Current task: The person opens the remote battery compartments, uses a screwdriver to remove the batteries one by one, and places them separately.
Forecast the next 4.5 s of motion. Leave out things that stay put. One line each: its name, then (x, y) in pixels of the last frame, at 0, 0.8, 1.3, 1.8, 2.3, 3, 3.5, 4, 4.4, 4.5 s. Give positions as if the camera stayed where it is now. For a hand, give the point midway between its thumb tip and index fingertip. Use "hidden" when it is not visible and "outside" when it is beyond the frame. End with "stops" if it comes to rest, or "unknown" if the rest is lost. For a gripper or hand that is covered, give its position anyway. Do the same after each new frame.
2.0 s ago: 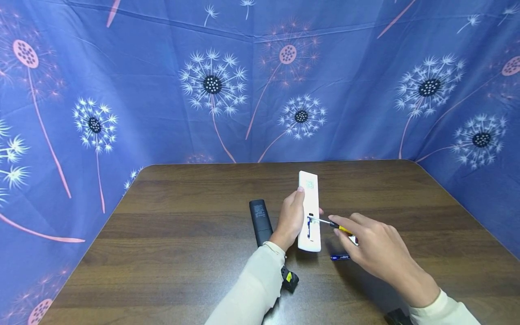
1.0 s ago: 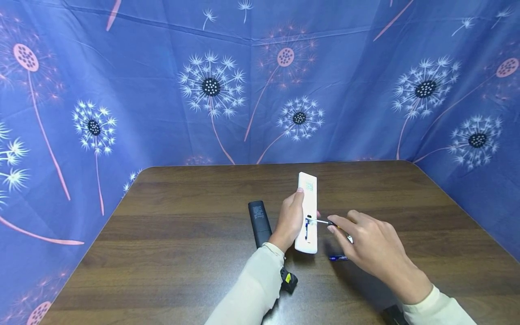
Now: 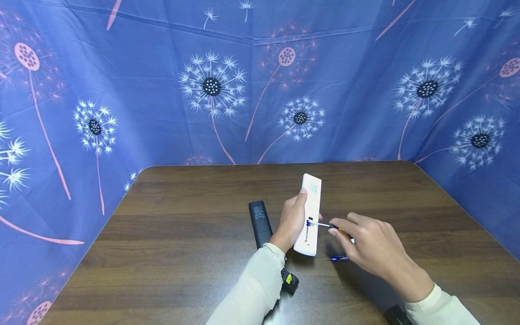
white remote control: (309, 215) (309, 218) (311, 219) (309, 215) (311, 217) (312, 218) (313, 220) (316, 219) stops
yellow-handled screwdriver: (342, 231) (343, 233) (344, 233) (347, 234) (346, 231) (346, 233) (349, 235) (358, 235) stops
blue and silver battery: (308, 231) (309, 233) (309, 234) (308, 230) (310, 232) (311, 233) (315, 233) (323, 233) (328, 233) (329, 233)
left hand: (316, 196) (317, 198) (317, 198) (314, 194) (318, 197) (319, 200) (320, 203) (324, 202) stops
right hand: (337, 231) (337, 234) (339, 234) (340, 237) (340, 231) (340, 235) (345, 237) (354, 237) stops

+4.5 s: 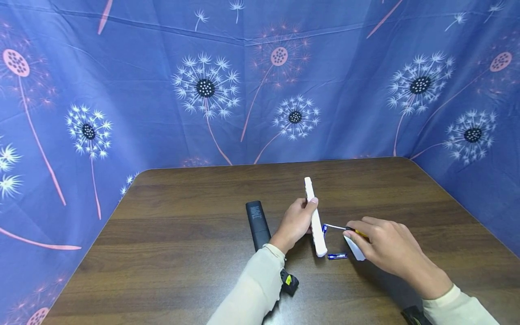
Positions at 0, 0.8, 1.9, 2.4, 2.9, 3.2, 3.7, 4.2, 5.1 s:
white remote control: (315, 218) (313, 214) (303, 208) stops
yellow-handled screwdriver: (357, 232) (357, 233) (348, 227) (344, 229) (341, 233) (344, 230) (352, 226) (364, 220) (379, 219)
blue and silver battery: (325, 231) (344, 268) stops
left hand: (321, 201) (319, 198) (306, 191) stops
right hand: (353, 234) (352, 235) (346, 229) (342, 232) (338, 235) (342, 233) (349, 226) (361, 220) (375, 219)

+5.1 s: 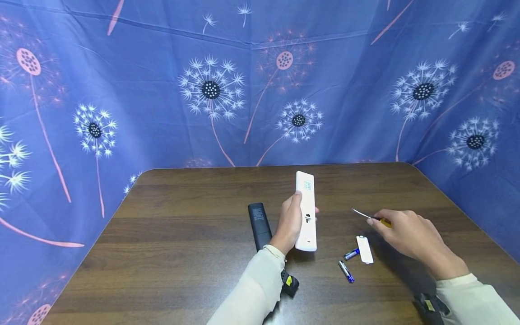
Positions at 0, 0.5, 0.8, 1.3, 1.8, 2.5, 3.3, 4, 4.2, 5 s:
white remote control: (306, 211) (307, 211) (307, 212) (306, 211) (307, 211) (313, 211) (330, 214) (333, 219) stops
yellow-handled screwdriver: (383, 222) (385, 222) (385, 224) (384, 227) (385, 230) (395, 226) stops
left hand: (310, 193) (310, 192) (311, 193) (310, 193) (312, 192) (316, 192) (331, 196) (334, 204) (334, 204) (333, 209)
right hand: (378, 222) (380, 224) (384, 229) (389, 230) (391, 233) (391, 228) (385, 227) (394, 233) (393, 233) (385, 235)

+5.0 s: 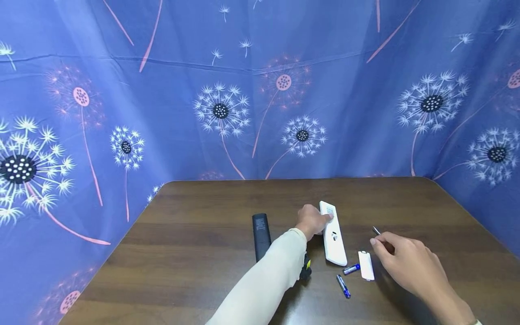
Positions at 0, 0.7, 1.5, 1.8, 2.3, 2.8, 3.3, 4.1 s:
left hand: (333, 221) (325, 221) (320, 211) (311, 213) (292, 220) (269, 214) (268, 222) (269, 230)

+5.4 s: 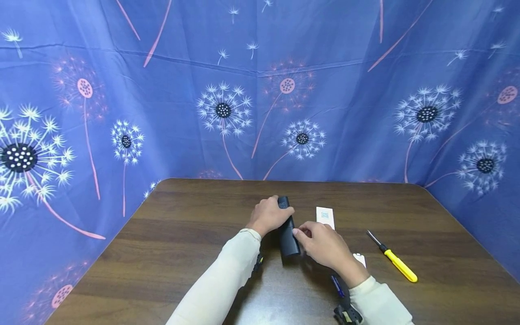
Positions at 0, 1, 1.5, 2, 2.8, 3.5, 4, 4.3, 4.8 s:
black remote control: (287, 227) (295, 222) (294, 214) (293, 208) (279, 209) (256, 209) (254, 209) (251, 208) (248, 206)
black battery cover: (289, 244) (297, 238) (299, 234) (302, 228) (293, 228) (283, 231) stops
left hand: (290, 205) (295, 200) (297, 191) (297, 189) (293, 193) (279, 193) (285, 194) (284, 190) (281, 185)
right hand: (300, 233) (299, 226) (305, 218) (307, 214) (299, 214) (288, 216) (285, 218) (283, 217) (281, 216)

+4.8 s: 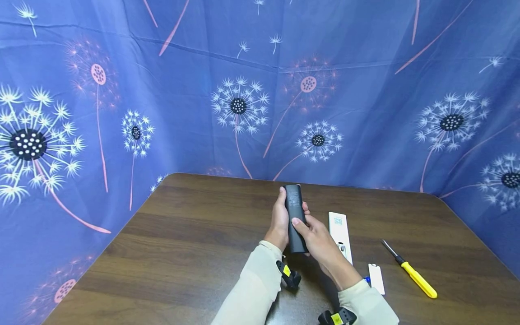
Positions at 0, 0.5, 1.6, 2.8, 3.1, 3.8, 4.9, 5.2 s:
left hand: (297, 188) (294, 184) (296, 183) (297, 186) (298, 186) (295, 187) (286, 188) (284, 190)
right hand: (297, 221) (295, 220) (299, 219) (299, 219) (298, 222) (297, 223) (298, 229) (294, 232)

